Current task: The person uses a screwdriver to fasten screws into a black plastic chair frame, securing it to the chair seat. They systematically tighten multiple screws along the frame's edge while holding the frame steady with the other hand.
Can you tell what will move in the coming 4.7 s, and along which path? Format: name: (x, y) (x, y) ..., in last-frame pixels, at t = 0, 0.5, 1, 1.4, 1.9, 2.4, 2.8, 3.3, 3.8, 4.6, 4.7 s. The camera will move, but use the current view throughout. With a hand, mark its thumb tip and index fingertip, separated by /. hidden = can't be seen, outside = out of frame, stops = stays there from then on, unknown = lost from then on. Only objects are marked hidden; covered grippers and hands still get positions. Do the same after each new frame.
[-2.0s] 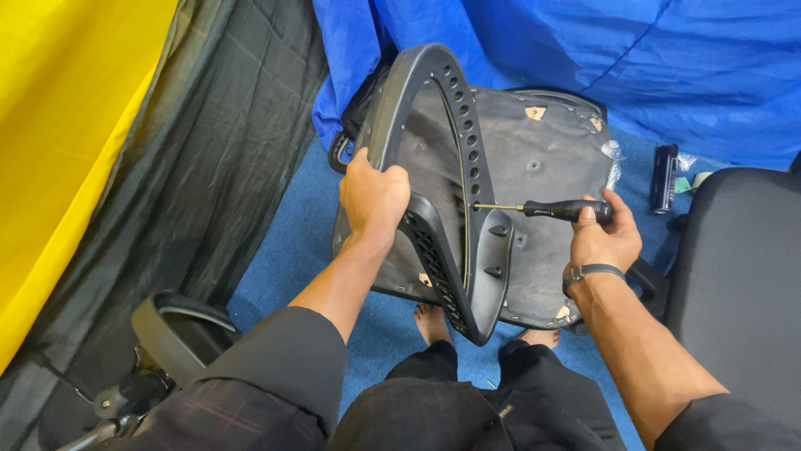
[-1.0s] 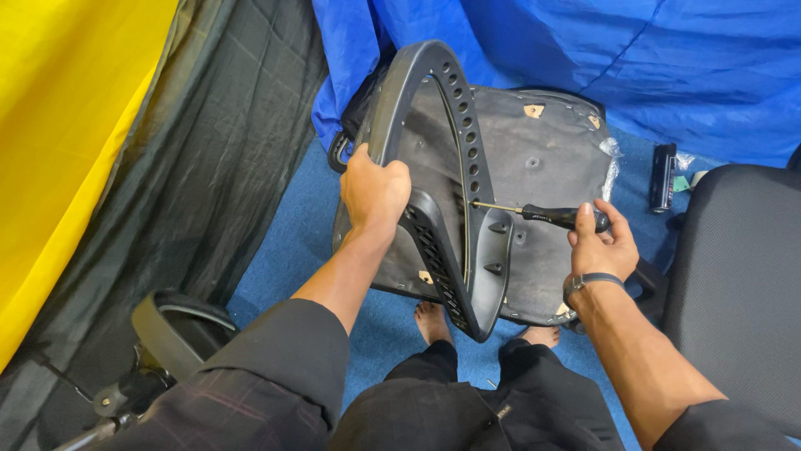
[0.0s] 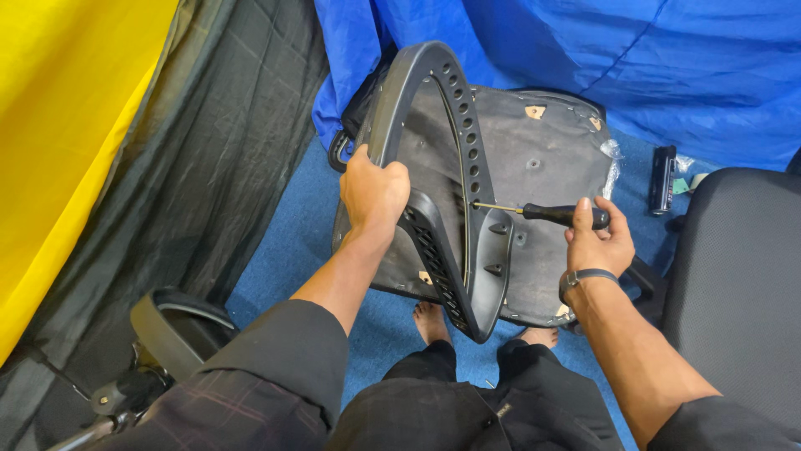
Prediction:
right hand: (581, 207)/(593, 203) (592, 211)/(599, 204) (588, 207)/(595, 199) (578, 197)/(595, 182) (577, 210)/(592, 201) (578, 203)/(599, 190) (581, 205)/(588, 196) (581, 210)/(595, 195) (587, 207)/(602, 192) (598, 207)/(597, 199) (594, 210)/(594, 203)

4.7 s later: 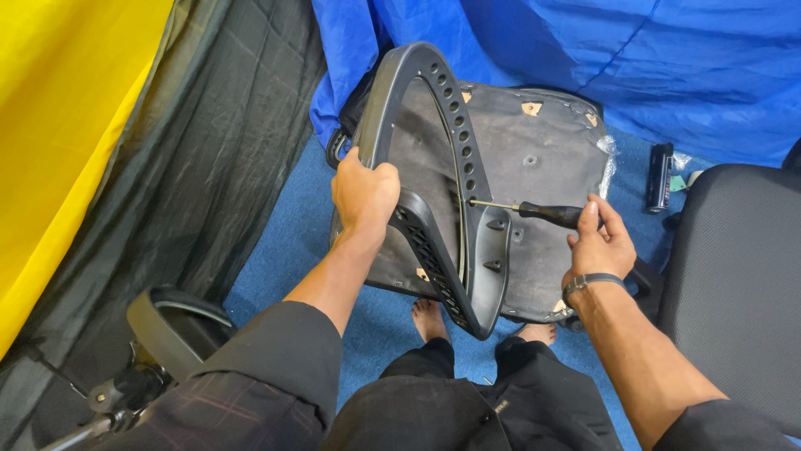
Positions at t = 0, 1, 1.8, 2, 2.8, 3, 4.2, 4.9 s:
right hand: (590, 209)/(590, 202) (582, 223)/(594, 208) (585, 211)/(598, 195) (587, 205)/(594, 194) (585, 201)/(590, 192) (583, 204)/(592, 192) (569, 203)/(582, 190) (574, 205)/(591, 193)

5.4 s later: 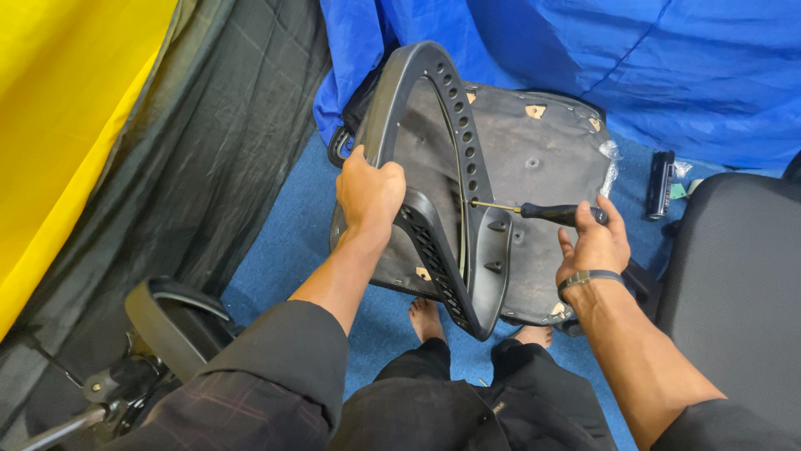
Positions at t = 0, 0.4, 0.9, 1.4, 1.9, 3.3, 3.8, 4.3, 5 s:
black plastic chair frame: (473, 185) (476, 185) (483, 187) (487, 189) (489, 189) (496, 190) (500, 191) (502, 192) (490, 178)
black-handled screwdriver: (542, 212) (544, 206) (545, 215) (543, 218) (542, 224) (524, 225) (525, 228) (526, 227) (516, 216)
left hand: (385, 168)/(369, 151) (385, 168)/(377, 150) (391, 169)/(384, 155) (394, 170)/(388, 157) (402, 169)/(395, 157) (416, 158)/(406, 157) (421, 156)/(404, 155) (428, 155)/(408, 150) (413, 146)/(401, 138)
right hand: (584, 208)/(601, 197) (584, 203)/(601, 191) (585, 218)/(603, 212) (581, 211)/(592, 208) (579, 220)/(590, 216) (558, 231)/(570, 221) (557, 232)/(571, 224) (555, 228)/(562, 223) (548, 224)/(558, 213)

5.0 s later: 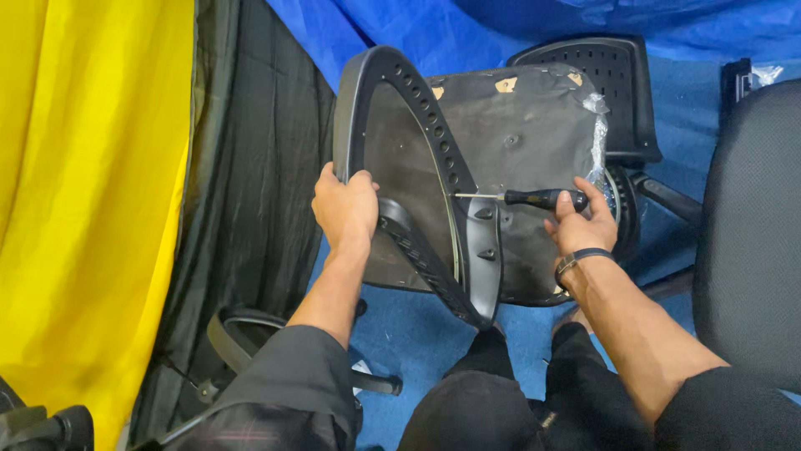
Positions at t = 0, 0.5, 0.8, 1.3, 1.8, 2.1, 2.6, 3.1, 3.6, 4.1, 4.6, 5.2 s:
black plastic chair frame: (454, 179) (443, 184) (441, 184) (428, 183) (425, 184) (423, 186) (422, 186) (431, 180) (434, 180) (419, 182) (415, 179) (424, 184)
black-handled screwdriver: (524, 198) (525, 192) (529, 190) (525, 190) (524, 189) (524, 190) (525, 189) (524, 193) (510, 201) (500, 206) (502, 215) (514, 215)
left hand: (360, 175)/(354, 167) (358, 178)/(354, 175) (358, 177)/(332, 164) (352, 173)/(351, 172) (350, 180)/(354, 182) (351, 177)/(353, 179) (355, 180)/(356, 170) (337, 177)/(365, 156) (431, 220)/(433, 188) (428, 215)/(407, 193) (433, 210)/(408, 186) (439, 213)/(425, 191)
right hand: (562, 198)/(575, 182) (570, 186)/(588, 170) (575, 178)/(586, 168) (570, 179)/(585, 162) (569, 173)/(578, 162) (569, 176)/(582, 163) (570, 178)/(578, 167) (568, 190)/(578, 178) (548, 206)/(565, 187) (542, 210)/(547, 197) (554, 221)/(559, 210) (577, 207)/(567, 209)

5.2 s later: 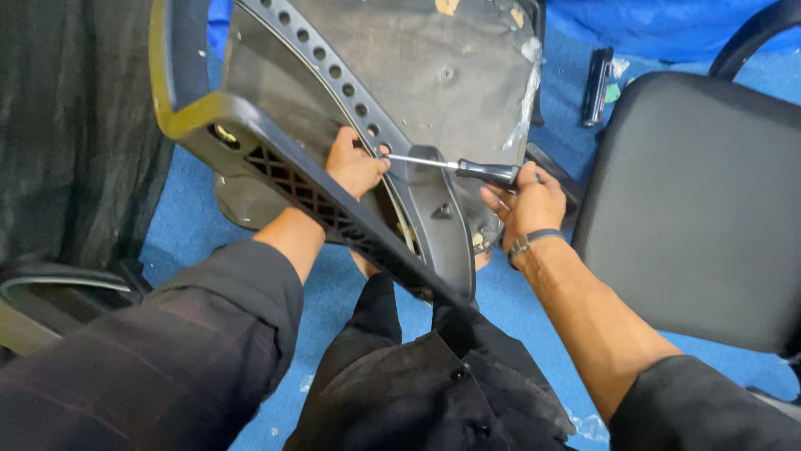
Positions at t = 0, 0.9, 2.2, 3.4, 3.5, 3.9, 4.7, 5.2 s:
black plastic chair frame: (373, 129) (452, 48) (441, 46) (441, 44) (439, 44) (432, 43) (443, 36) (444, 34)
black-handled screwdriver: (471, 169) (634, 16) outside outside outside outside outside outside
left hand: (386, 163)/(372, 138) (465, 110)/(454, 66) (465, 104)/(445, 66) (470, 104)/(448, 71) (469, 103)/(447, 69) (466, 99)/(443, 70) (480, 95)/(453, 59) (486, 90)/(455, 56)
right hand: (532, 165)/(519, 168) outside outside outside outside outside outside outside

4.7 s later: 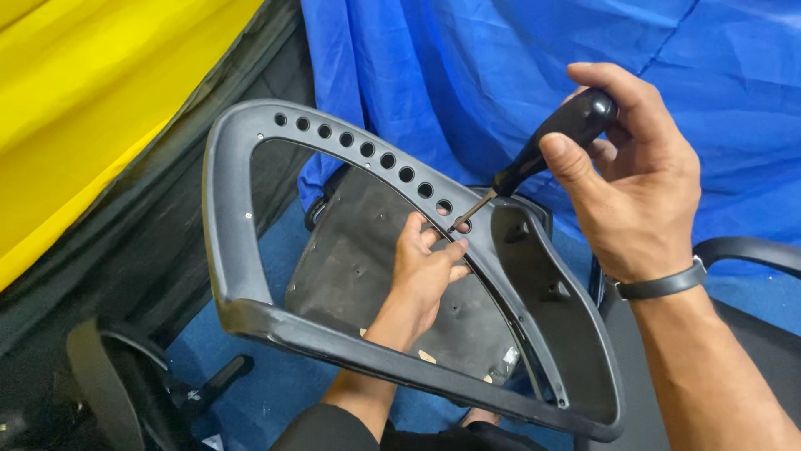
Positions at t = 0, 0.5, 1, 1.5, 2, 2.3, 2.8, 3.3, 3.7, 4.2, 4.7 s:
black-handled screwdriver: (529, 160) (534, 158) (530, 154) (529, 150) (532, 158) (540, 158) (562, 164) (575, 164) (571, 169) (562, 171) (550, 168)
left hand: (463, 244)/(448, 215) (468, 242)/(450, 214) (462, 242)/(443, 213) (465, 244)/(447, 218) (463, 240)/(447, 217) (465, 241)/(450, 215) (462, 232)/(449, 213) stops
right hand: (538, 140)/(579, 60) (536, 132)/(575, 55) (555, 139)/(594, 53) (551, 132)/(573, 59) (538, 138)/(575, 64) (565, 147)/(604, 72) (600, 123)/(648, 79) (628, 122)/(673, 90) (621, 130)/(667, 90) (596, 132)/(650, 83) (591, 144)/(635, 76)

